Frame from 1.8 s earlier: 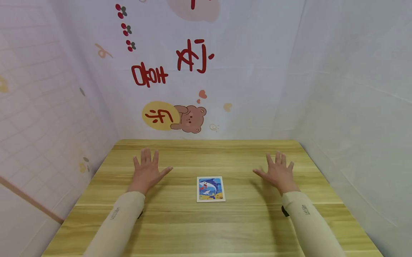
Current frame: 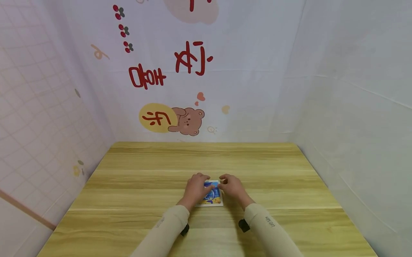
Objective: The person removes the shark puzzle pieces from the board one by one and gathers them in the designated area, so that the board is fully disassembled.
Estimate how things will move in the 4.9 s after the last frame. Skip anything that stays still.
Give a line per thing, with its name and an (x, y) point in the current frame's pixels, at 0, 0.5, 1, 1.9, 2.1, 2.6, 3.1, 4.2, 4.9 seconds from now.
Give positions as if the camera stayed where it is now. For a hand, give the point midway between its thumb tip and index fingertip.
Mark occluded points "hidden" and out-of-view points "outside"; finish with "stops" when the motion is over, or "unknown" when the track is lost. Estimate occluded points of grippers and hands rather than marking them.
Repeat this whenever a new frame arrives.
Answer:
light blue corner puzzle piece: (216, 184) (215, 184) (215, 184) (215, 184) (215, 184) (216, 184) (215, 185) (243, 185) (264, 186)
left hand: (212, 184) (212, 187) (212, 187) (212, 187) (212, 187) (210, 190) (208, 194) stops
right hand: (219, 184) (217, 187) (216, 188) (216, 187) (216, 187) (217, 187) (216, 187) (247, 186) (267, 188)

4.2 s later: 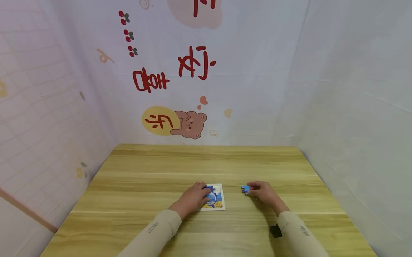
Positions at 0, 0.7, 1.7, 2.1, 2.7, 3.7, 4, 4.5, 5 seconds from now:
light blue corner puzzle piece: (245, 189) (266, 191) stops
dark blue shark fin puzzle piece: (210, 188) (210, 188) (210, 188) (210, 188) (210, 188) (208, 187) (208, 187) (223, 186) (238, 189)
right hand: (249, 191) (269, 193) (242, 185) (216, 189) (214, 192) (210, 188) (211, 189) (225, 188) (240, 191)

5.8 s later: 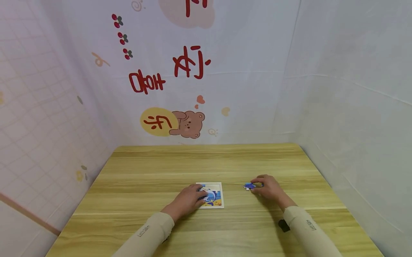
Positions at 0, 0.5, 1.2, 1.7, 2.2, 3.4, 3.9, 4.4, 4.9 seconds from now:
blue and white corner puzzle piece: hidden hidden (201, 187) (201, 187) (201, 188) (200, 187) (201, 187) (209, 183) (231, 183)
left hand: (206, 200) (206, 200) (198, 191) stops
right hand: (253, 188) (252, 190) (227, 185) (204, 189) (203, 191) (203, 188) (202, 187) (212, 184) (233, 182)

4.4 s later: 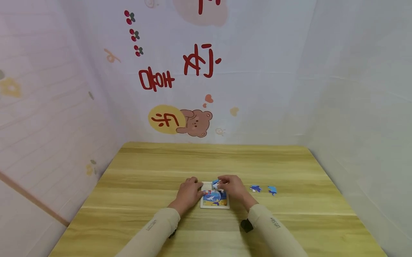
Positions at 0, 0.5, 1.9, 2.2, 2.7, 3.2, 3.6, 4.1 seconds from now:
blue and white corner puzzle piece: (216, 183) (237, 184) (241, 188) stops
left hand: (204, 190) (203, 190) (204, 190) (203, 190) (208, 193) (216, 200) stops
right hand: (218, 184) (239, 183) (241, 185) (233, 184) (227, 192) (224, 197) stops

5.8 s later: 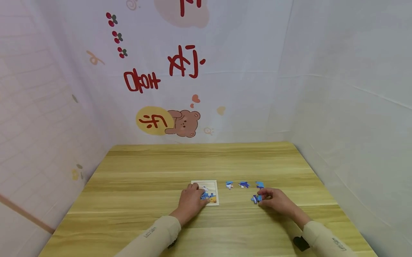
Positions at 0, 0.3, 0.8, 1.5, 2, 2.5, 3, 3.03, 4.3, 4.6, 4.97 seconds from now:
blue and white center puzzle piece: (205, 194) (205, 194) (205, 194) (205, 194) (205, 194) (205, 194) (204, 193) (204, 193) (205, 192) (210, 191) (222, 194)
left hand: (206, 199) (206, 199) (206, 199) (206, 198) (198, 196) stops
right hand: (259, 201) (265, 201) (266, 202) (266, 197) (240, 191) (209, 193) (206, 195) (206, 195) (206, 192) (211, 193) (224, 197)

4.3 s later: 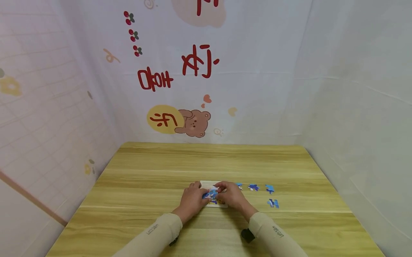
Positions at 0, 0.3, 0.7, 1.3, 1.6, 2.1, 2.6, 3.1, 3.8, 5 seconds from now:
blue and white center puzzle piece: (214, 193) (218, 193) (231, 197) (252, 200) stops
left hand: (209, 198) (209, 198) (209, 198) (209, 199) (208, 199) (208, 199) (207, 198) (200, 194) stops
right hand: (215, 194) (220, 195) (232, 200) (254, 203) (256, 204) (257, 204) (245, 198) (215, 194) (208, 195) (206, 194)

